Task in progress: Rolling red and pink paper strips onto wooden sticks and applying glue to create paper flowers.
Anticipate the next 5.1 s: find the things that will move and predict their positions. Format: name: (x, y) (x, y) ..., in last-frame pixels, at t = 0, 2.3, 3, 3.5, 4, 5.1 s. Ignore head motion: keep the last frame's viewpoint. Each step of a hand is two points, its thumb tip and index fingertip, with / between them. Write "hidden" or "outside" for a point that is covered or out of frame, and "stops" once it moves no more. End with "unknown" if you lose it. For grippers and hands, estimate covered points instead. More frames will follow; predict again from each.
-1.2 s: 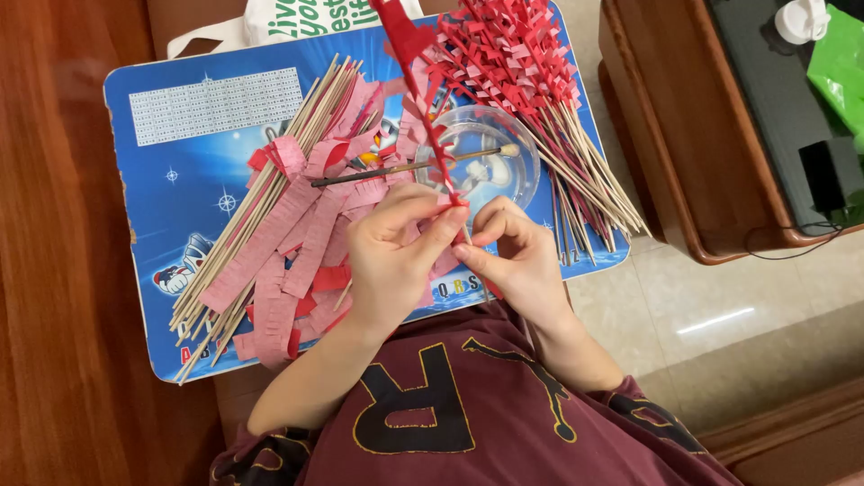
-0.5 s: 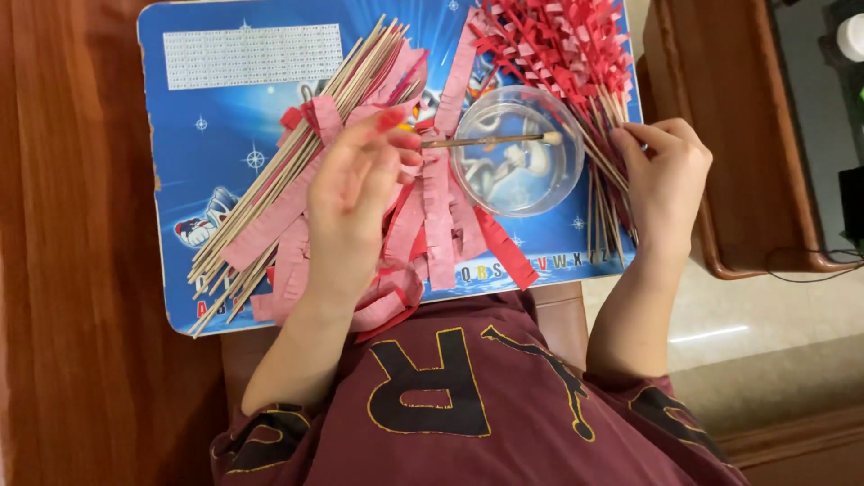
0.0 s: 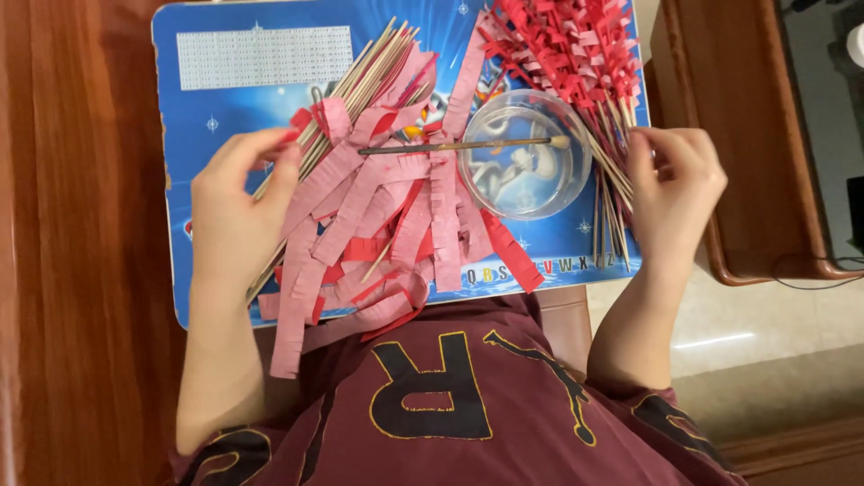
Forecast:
thin wooden stick: hidden hidden (667, 202) (720, 205) (696, 209) (650, 209)
right hand: (639, 141)/(640, 135) (511, 220)/(504, 191) (596, 179)/(591, 174) (635, 183)/(615, 184) (628, 185)/(612, 183) (652, 202)/(663, 155)

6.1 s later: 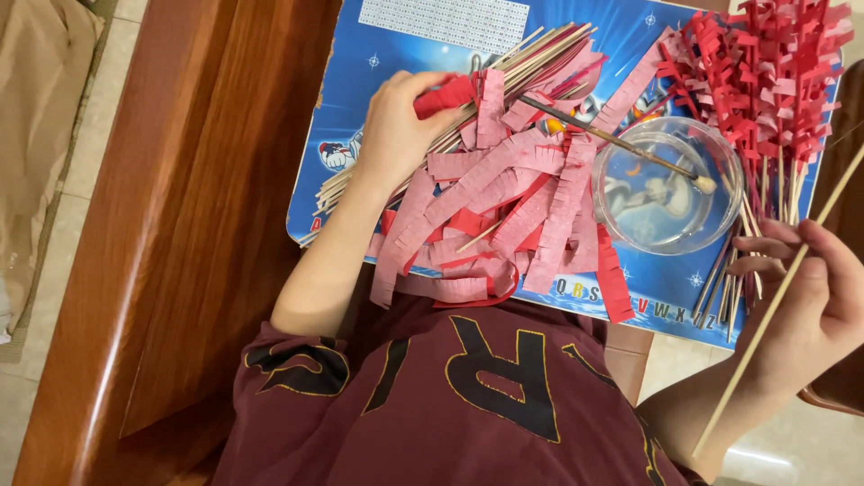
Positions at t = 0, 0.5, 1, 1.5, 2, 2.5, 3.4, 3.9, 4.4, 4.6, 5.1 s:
thin wooden stick: (783, 290) (725, 299) (708, 193) (761, 182) (739, 198) (793, 128) (692, 168) (679, 146) (677, 146) (682, 146) (674, 154)
red and pink fringed paper strip: (443, 96) (426, 114) (641, 223) (609, 192) (598, 163) (537, 90) (667, 29) (650, 33) (638, 66) (640, 70) (648, 64)
left hand: (452, 106)/(441, 72) (498, 135)/(507, 120) (630, 247)/(654, 238) (556, 194)/(571, 169) (534, 145)/(547, 123) (518, 98)/(509, 45) (636, 27)/(639, 16) (648, 10)/outside (656, 7)/outside (658, 3)/outside (657, 25)/outside
right hand: (817, 264)/(802, 241) (738, 256)/(738, 224) (663, 236)/(683, 195) (683, 248)/(727, 203) (678, 248)/(718, 200) (736, 238)/(733, 217) (677, 247)/(690, 217) (663, 238)/(686, 210) (661, 237)/(684, 210) (657, 234)/(680, 208) (658, 239)/(676, 214)

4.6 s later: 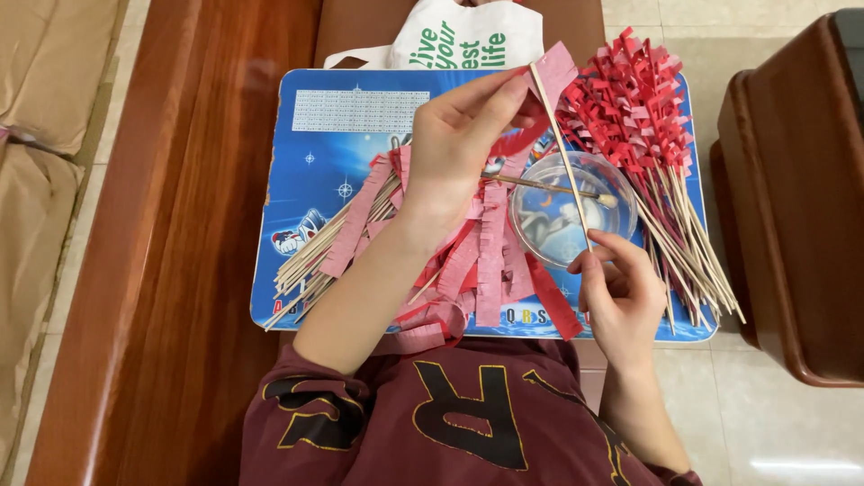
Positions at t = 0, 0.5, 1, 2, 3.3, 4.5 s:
thin wooden stick: (574, 186) (570, 193) (572, 208) (564, 194) (573, 205) (538, 210)
red and pink fringed paper strip: (520, 138) (524, 133) (517, 185) (557, 178) (550, 186) (528, 185)
left hand: (515, 92)/(530, 74) (519, 107)/(525, 78) (517, 134)/(531, 109) (501, 109)/(510, 96) (517, 105)/(532, 96) (504, 106)/(529, 99)
right hand: (585, 260)/(596, 234) (588, 263)/(594, 240) (598, 260)/(599, 243) (579, 253)/(582, 238) (597, 253)/(596, 231) (550, 273)/(549, 250)

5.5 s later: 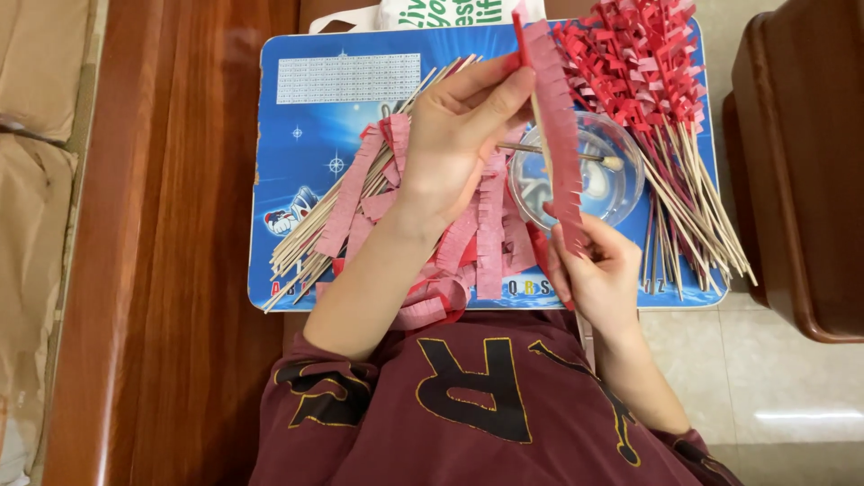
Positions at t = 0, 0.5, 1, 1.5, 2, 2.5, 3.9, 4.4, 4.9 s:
thin wooden stick: (551, 175) (528, 160) (503, 158) (503, 156) (525, 180) (525, 157) (485, 153) (495, 151) (488, 158)
red and pink fringed paper strip: (558, 142) (531, 130) (485, 140) (498, 121) (532, 128) (528, 124) (470, 117) (483, 129) (465, 121)
left hand: (519, 86)/(530, 61) (500, 93)/(513, 70) (469, 101)/(482, 112) (482, 113)/(496, 94) (506, 139)/(517, 116) (502, 132)/(511, 114) (474, 147)/(484, 131) (484, 154)/(499, 143) (477, 154)/(483, 142)
right hand: (555, 229)/(545, 210) (541, 227)/(531, 219) (547, 234)/(523, 215) (532, 231)/(513, 213) (546, 224)/(523, 224) (544, 224)/(541, 207) (526, 225)/(530, 210) (537, 218)/(527, 209) (580, 180)/(571, 158)

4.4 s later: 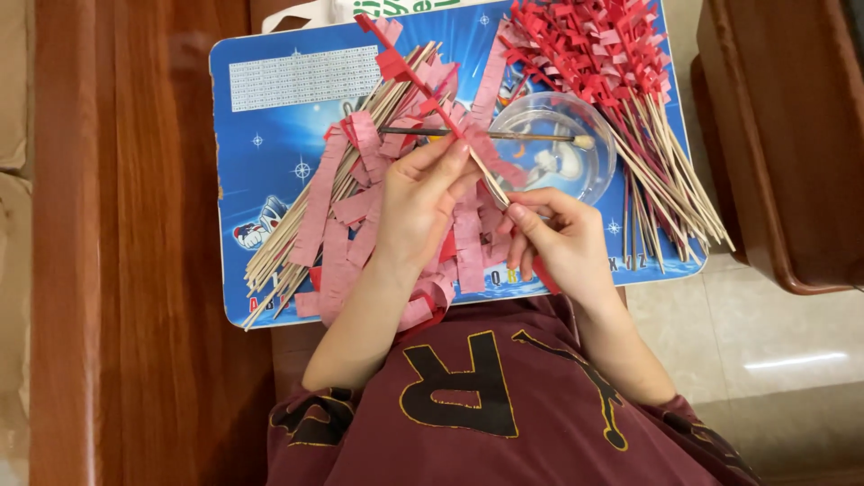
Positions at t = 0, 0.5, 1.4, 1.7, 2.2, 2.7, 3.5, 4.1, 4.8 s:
thin wooden stick: (467, 146) (461, 153) (481, 169) (497, 175) (496, 176) (468, 157) (481, 137) (433, 94) (444, 96)
red and pink fringed paper strip: (452, 124) (433, 117) (456, 125) (469, 124) (461, 119) (430, 109) (454, 96) (393, 43) (412, 52)
left hand: (455, 152)/(470, 138) (449, 150)/(454, 137) (466, 156)/(469, 148) (481, 157)/(484, 151) (473, 151)/(477, 142) (450, 140)/(451, 129) (468, 139)/(480, 123) (467, 148)/(477, 137) (474, 147)/(482, 140)
right hand: (517, 211)/(507, 202) (557, 168)/(546, 146) (596, 145)/(574, 141) (603, 169)/(570, 165) (579, 190)/(554, 186) (532, 221)/(525, 198) (523, 200)/(522, 191) (510, 196)/(504, 185) (515, 199)/(520, 189)

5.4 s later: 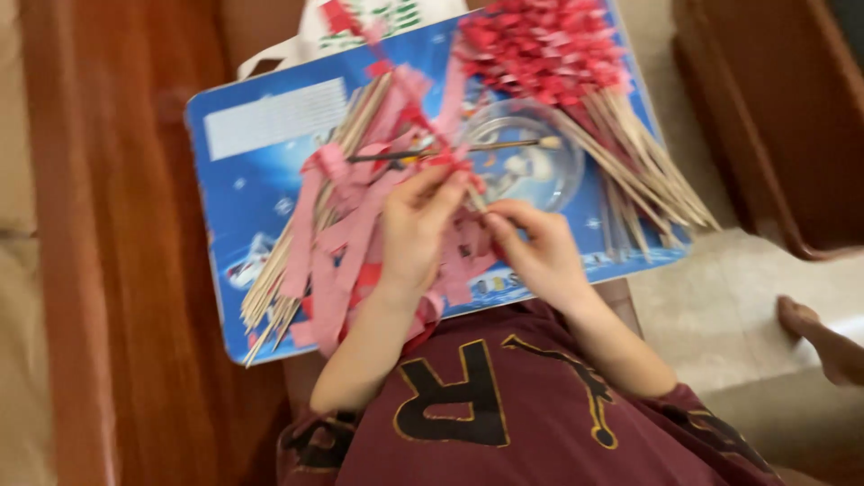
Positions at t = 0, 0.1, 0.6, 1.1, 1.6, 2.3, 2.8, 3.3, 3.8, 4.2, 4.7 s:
thin wooden stick: (432, 132) (437, 129) (456, 151) (411, 141) (423, 141) (578, 113) hidden hidden hidden hidden hidden
red and pink fringed paper strip: (405, 97) (414, 94) (440, 95) (377, 102) (396, 106) (537, 63) hidden hidden hidden hidden hidden
thin wooden stick: hidden hidden hidden hidden hidden hidden hidden (320, 153) (311, 117) (394, 154) (623, 256)
left hand: (458, 181)/(470, 175) (459, 184)/(471, 176) (455, 189)/(470, 183) (446, 193)/(453, 183) (449, 196)/(453, 183) (415, 180)/(430, 152) (292, 171)/(286, 145) (320, 144)/(327, 134) (322, 107)/(318, 105) unknown
right hand: (489, 222)/(480, 219) (488, 224)/(475, 223) (489, 227)/(466, 242) (482, 232)/(479, 225) (477, 234)/(478, 215) (602, 164)/(604, 160) (611, 153)/(611, 136) (533, 148)/(522, 140) (532, 154)/(520, 146) (522, 160)/(513, 152) (599, 213)/(573, 199)

